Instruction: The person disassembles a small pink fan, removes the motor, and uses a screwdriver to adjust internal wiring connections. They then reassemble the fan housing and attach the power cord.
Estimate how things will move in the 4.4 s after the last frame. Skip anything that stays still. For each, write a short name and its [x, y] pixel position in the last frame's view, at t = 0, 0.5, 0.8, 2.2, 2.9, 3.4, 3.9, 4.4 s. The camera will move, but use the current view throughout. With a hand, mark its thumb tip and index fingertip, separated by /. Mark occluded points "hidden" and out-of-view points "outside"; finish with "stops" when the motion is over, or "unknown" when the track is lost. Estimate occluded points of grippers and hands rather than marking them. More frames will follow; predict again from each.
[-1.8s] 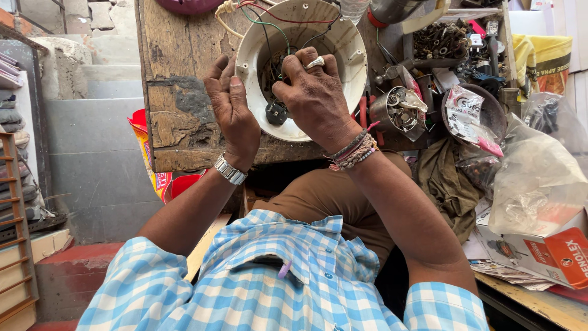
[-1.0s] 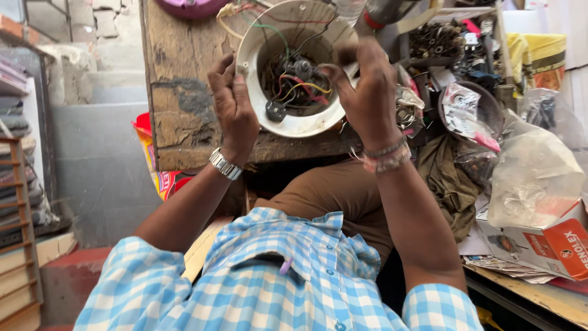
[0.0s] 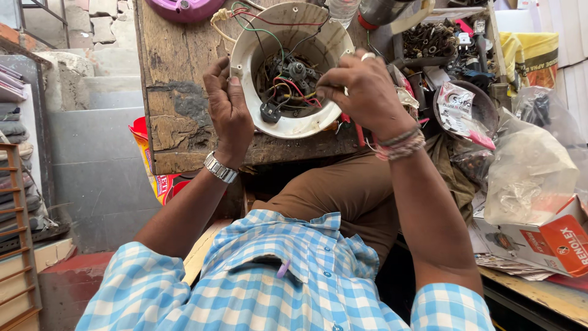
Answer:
thin yellow wire: [303, 96] [338, 72] [317, 92] [286, 97] [283, 102] hidden hidden hidden
left hand: [233, 79]/[226, 59] [281, 75]/[277, 50] [296, 88]/[295, 59] [241, 90]/[231, 67] stops
right hand: [322, 99]/[325, 90] [356, 64]/[356, 60] [329, 92]/[332, 81] [294, 100]/[297, 99] [296, 101]/[291, 101] [292, 107]/[282, 101] [296, 102]/[284, 98] [291, 102]/[280, 100]

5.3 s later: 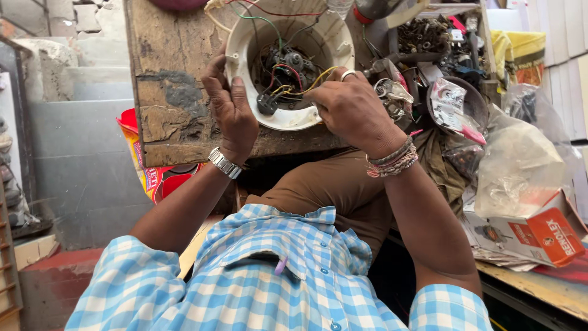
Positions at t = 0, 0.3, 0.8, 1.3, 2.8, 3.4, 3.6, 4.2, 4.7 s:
white plastic motor housing: [289, 61] [290, 61] [290, 61] [291, 61] [293, 62] [293, 63] [293, 66] [285, 64] [275, 67]
cream power cord: [213, 7] [213, 7] [213, 7] [213, 7] [213, 7] [213, 7] [213, 7] [213, 7] [257, 11]
left hand: [237, 81]/[226, 56] [236, 83]/[227, 58] [238, 82]/[228, 57] [237, 80]/[230, 57] [241, 82]/[231, 58] [240, 83]/[230, 59] [239, 84]/[227, 59] [228, 70]/[222, 43] outside
right hand: [320, 100]/[313, 97] [340, 82]/[333, 77] [329, 88]/[319, 85] [351, 90]/[344, 78] [270, 94]/[269, 86] [268, 97]/[268, 87] [267, 98]/[265, 89] [352, 113]/[363, 98] [343, 77]/[344, 61]

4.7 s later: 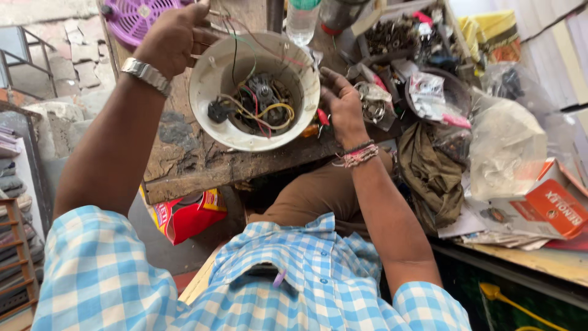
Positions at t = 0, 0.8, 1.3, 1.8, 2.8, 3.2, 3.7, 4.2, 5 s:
cream power cord: [225, 45] [295, 37] [310, 26] [302, 34] [231, 15] [231, 15] [316, 49] [296, 15] [345, 17]
left hand: [205, 4]/[215, 24] [297, 73]/[296, 69] [293, 71]/[303, 60] [296, 79]/[295, 69] unknown
right hand: [321, 88]/[319, 72] [336, 48]/[315, 31] [329, 76]/[320, 63] [324, 69]/[322, 59] [317, 93]/[325, 70] [334, 23]/[329, 1] [322, 44]/[307, 31] [320, 78]/[314, 69] [339, 73]/[335, 67]

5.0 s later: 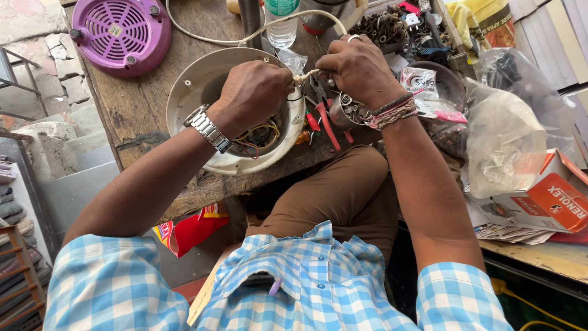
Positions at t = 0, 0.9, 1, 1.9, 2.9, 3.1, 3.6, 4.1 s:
cream power cord: [326, 18] [313, 43] [317, 51] [318, 29] stops
black electrical tape roll: hidden hidden hidden hidden [449, 80] [434, 75] [317, 113] [326, 106]
dark round metal bowl: [435, 91] [435, 91] [435, 91] [428, 95] [382, 52] stops
printed white and pink plastic packet: [425, 94] [425, 94] [425, 94] [426, 93] [378, 59] stops
left hand: [289, 85]/[278, 88] [286, 90]/[277, 90] [282, 88]/[277, 87] [219, 118]/[196, 96] [216, 112]/[186, 91] [229, 120]/[205, 100] [326, 132]/[312, 89] [316, 135]/[297, 79]
right hand: [326, 75]/[321, 69] [337, 95]/[327, 72] [358, 104]/[356, 81] [424, 110]/[412, 112] [414, 63]/[413, 61] [432, 84]/[438, 71] [325, 135]/[325, 122] [329, 125]/[333, 103]

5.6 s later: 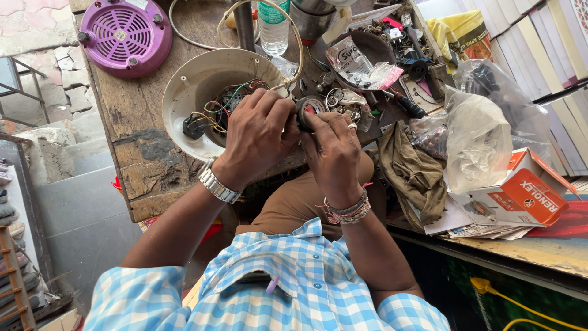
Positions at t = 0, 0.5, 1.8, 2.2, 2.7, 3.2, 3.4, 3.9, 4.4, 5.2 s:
cream power cord: [294, 26] [294, 26] [286, 20] [284, 19] [287, 22] [278, 21] [278, 17] [279, 19] [279, 18] [279, 14]
black electrical tape roll: [310, 112] [306, 111] [309, 81] [310, 81] [311, 77] [291, 59] [292, 60] [292, 60] [290, 62] [292, 69]
left hand: [294, 120]/[289, 109] [291, 130]/[285, 119] [297, 76]/[288, 76] [298, 79]/[294, 76] [301, 84]/[300, 75] [301, 82]/[285, 44] [301, 84]/[286, 39] [299, 82]/[290, 44] [298, 81]/[290, 43] [297, 82]/[297, 63]
right hand: [303, 132]/[308, 111] [301, 131]/[304, 112] [304, 90]/[310, 76] [305, 90]/[311, 76] [303, 81]/[304, 71] [301, 74]/[303, 63] [306, 71]/[303, 61] [305, 49]/[307, 42] [303, 74]/[302, 74] [300, 71]/[304, 71]

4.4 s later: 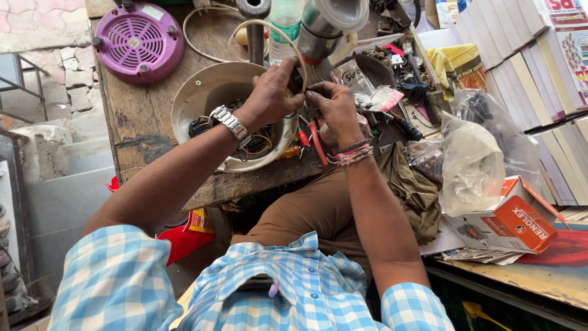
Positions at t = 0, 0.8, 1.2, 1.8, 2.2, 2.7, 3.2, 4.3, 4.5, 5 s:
cream power cord: [288, 39] [289, 35] [302, 38] [300, 42] [301, 43] [301, 38] [301, 37] [302, 32] [303, 31] [310, 38]
black electrical tape roll: [296, 80] [297, 87] [304, 86] [296, 78] [304, 93] [313, 111] [307, 103] [315, 93] [326, 108] [315, 102]
left hand: [302, 99]/[297, 63] [301, 100]/[303, 81] [304, 94]/[308, 71] [302, 93]/[294, 61] [323, 119]/[324, 94] [319, 83]/[308, 74] [316, 87]/[311, 84] [325, 72]/[317, 75] [324, 73]/[316, 80] [327, 78]/[318, 85]
right hand: [307, 92]/[306, 92] [304, 89]/[308, 90] [308, 90]/[311, 96] [311, 91]/[311, 86] [320, 84]/[314, 83] [321, 108]/[319, 105] [306, 93]/[307, 85] [300, 96]/[312, 92] [325, 108]/[325, 115] [322, 112]/[319, 106]

